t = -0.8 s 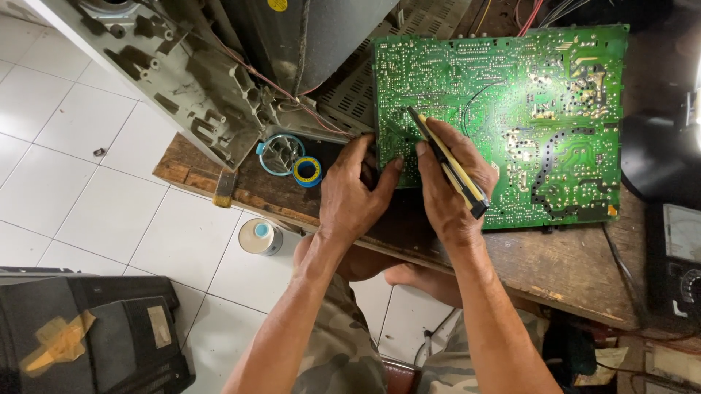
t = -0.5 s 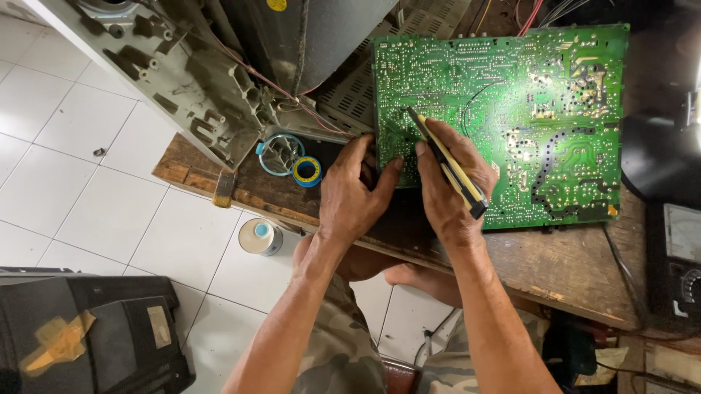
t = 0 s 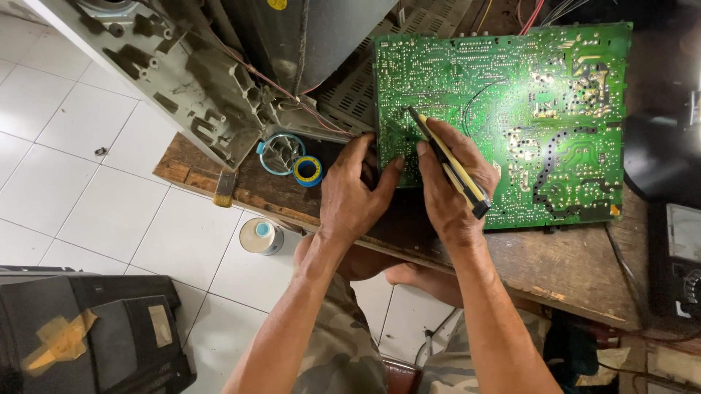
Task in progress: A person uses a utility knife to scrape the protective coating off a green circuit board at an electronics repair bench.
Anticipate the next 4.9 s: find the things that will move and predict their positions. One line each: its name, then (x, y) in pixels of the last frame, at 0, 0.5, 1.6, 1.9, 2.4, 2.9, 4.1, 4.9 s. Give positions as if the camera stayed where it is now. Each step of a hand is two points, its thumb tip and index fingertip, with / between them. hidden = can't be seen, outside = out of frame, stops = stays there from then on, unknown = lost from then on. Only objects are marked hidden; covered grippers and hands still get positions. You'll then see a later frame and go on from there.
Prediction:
yellow and black utility knife: (450, 163) (450, 162) (450, 162) (450, 162) (451, 162) (464, 161) (584, 269) (558, 254)
left hand: (402, 158)/(377, 134) (400, 156)/(377, 132) (401, 159)/(377, 134) (401, 157)/(376, 133) (400, 158)/(376, 133) (400, 159)/(374, 134) (399, 160)/(374, 137) (225, 248)/(219, 231)
right hand: (421, 145)/(431, 123) (420, 145)/(429, 124) (419, 143)/(429, 121) (420, 143)/(430, 124) (422, 143)/(431, 123) (432, 139)/(442, 122) (605, 269)/(610, 229) (593, 253)/(600, 229)

